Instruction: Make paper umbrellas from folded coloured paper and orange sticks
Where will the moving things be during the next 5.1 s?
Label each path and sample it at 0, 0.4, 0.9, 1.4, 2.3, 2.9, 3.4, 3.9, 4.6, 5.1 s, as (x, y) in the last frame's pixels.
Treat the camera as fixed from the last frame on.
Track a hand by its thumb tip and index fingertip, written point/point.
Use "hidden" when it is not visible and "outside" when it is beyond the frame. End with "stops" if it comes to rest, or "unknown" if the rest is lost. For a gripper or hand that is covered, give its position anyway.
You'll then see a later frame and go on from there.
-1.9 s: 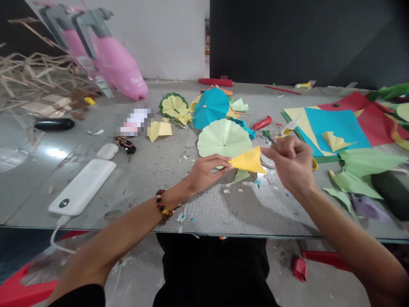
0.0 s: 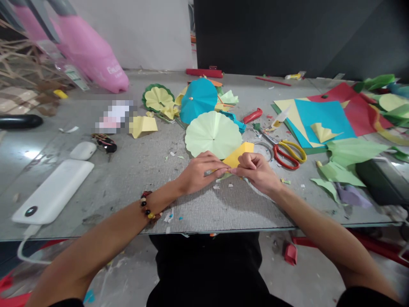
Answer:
folded yellow paper: (236, 156) (240, 155) (243, 157) (240, 160) (236, 159) (232, 155) (229, 174) (229, 172) (229, 170) (231, 164)
left hand: (226, 172)/(231, 170) (225, 174)/(227, 171) (224, 173)/(219, 173) (219, 161)/(221, 161) (225, 170)/(225, 145) (223, 163)/(221, 170) (225, 171)/(223, 169) (221, 166)/(216, 167) (221, 165)/(225, 161) (220, 165)/(225, 159)
right hand: (232, 172)/(254, 170) (231, 176)/(249, 178) (238, 188)/(241, 193) (237, 166)/(250, 174) (241, 151)/(239, 145) (238, 158)/(238, 146) (227, 168)/(224, 164) (233, 162)/(230, 163) (225, 175)/(227, 168) (231, 166)/(229, 164)

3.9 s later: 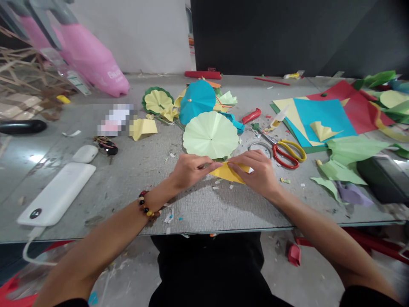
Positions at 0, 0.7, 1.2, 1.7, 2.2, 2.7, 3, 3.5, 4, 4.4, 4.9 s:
folded yellow paper: (228, 172) (228, 170) (230, 164) (227, 159) (226, 162) (225, 162) (224, 161) (235, 156) (238, 165) (234, 169) (233, 160)
left hand: (220, 167)/(215, 167) (220, 165)/(224, 162) (218, 165)/(223, 159) (216, 168)/(220, 163) (217, 169)/(222, 165) (219, 168)/(221, 164) (218, 167)/(222, 162) (215, 157)/(212, 155) (217, 159)/(220, 158) (220, 173)/(220, 169) (222, 169)/(219, 153)
right hand: (232, 163)/(229, 163) (224, 175)/(226, 169) (230, 167)/(228, 164) (231, 164)/(229, 165) (231, 165)/(228, 168) (230, 167)/(224, 163) (230, 167)/(226, 164) (240, 156)/(248, 138) (234, 159)/(235, 155) (232, 165)/(231, 159) (231, 165)/(233, 158)

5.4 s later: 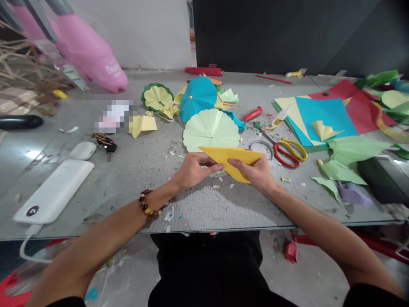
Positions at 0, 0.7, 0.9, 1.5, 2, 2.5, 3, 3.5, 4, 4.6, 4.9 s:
folded yellow paper: (233, 159) (232, 163) (235, 161) (232, 163) (228, 161) (231, 154) (231, 155) (230, 155) (228, 152) (227, 155) (227, 156)
left hand: (225, 167)/(223, 165) (216, 161)/(222, 155) (217, 157)/(223, 151) (214, 153)/(218, 145) (210, 147)/(216, 143) (211, 146)/(213, 142) (216, 158)/(217, 151) (219, 163)/(220, 155) (218, 160)/(219, 156) (218, 163)/(222, 160) (219, 163)/(221, 160)
right hand: (230, 162)/(230, 158) (239, 163)/(229, 159) (241, 160)/(233, 155) (236, 166)/(230, 164) (238, 166)/(228, 162) (244, 158)/(232, 152) (243, 159)/(230, 157) (239, 164)/(231, 166) (233, 164)/(225, 162) (232, 161)/(229, 162) (232, 162)/(228, 161)

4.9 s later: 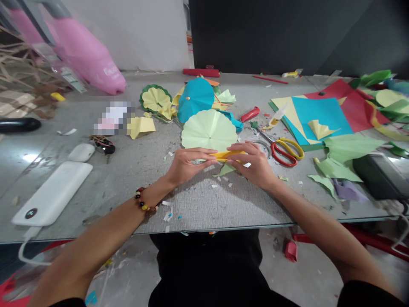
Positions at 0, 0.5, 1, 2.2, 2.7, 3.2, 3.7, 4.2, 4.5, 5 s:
left hand: (217, 163)/(218, 160) (216, 162)/(214, 157) (211, 158)/(212, 153) (212, 158)/(211, 156) (210, 154)/(205, 151) (209, 157)/(208, 155) (207, 154)/(211, 153) (207, 152)/(207, 150) (208, 152)/(206, 149) (208, 156)/(210, 149)
right hand: (230, 161)/(226, 161) (233, 157)/(230, 158) (236, 157)/(233, 157) (235, 157)/(231, 157) (239, 155)/(234, 155) stops

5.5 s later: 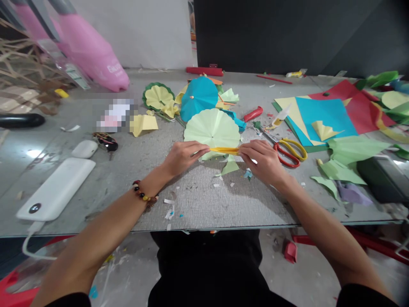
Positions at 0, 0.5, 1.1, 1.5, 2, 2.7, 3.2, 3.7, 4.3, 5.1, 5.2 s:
folded yellow paper: (225, 150) (225, 155) (227, 158) (229, 156) (231, 161) (229, 159) (228, 163) (228, 164) (229, 163) (229, 167) (230, 167)
left hand: (209, 152)/(211, 150) (215, 159)/(216, 150) (217, 159)/(217, 154) (215, 155)/(216, 149) (216, 164)/(224, 159) (216, 163)/(224, 160) (219, 167)/(225, 164) (219, 166)/(226, 163) (221, 165)/(225, 162) (219, 164)/(227, 159) (218, 162)/(224, 159)
right hand: (243, 155)/(236, 154) (239, 158)/(233, 156) (236, 159)/(233, 157) (235, 162)/(231, 154) (234, 164)/(228, 159) (233, 162)/(233, 163) (230, 163)/(234, 166) (230, 165)/(230, 166) (231, 164)/(231, 164) (229, 164)/(229, 162) (228, 163)/(229, 161)

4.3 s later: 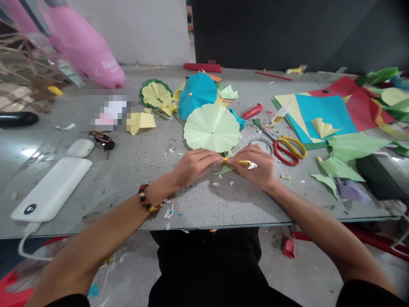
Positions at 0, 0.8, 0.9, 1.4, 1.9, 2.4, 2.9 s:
folded yellow paper: (228, 161) (229, 165) (229, 165) (229, 165) (229, 164) (229, 159) (238, 150)
left hand: (220, 164)/(224, 160) (218, 162)/(226, 158) (217, 161)/(223, 157) (219, 159)/(221, 155) (218, 159)/(222, 155) (216, 154)/(217, 152) (217, 153)/(218, 152)
right hand: (230, 162)/(230, 162) (228, 162)/(228, 161) (228, 161)/(228, 159) (229, 158)/(232, 160) (229, 159)/(231, 160) (229, 159)/(232, 156) (219, 171)/(220, 162)

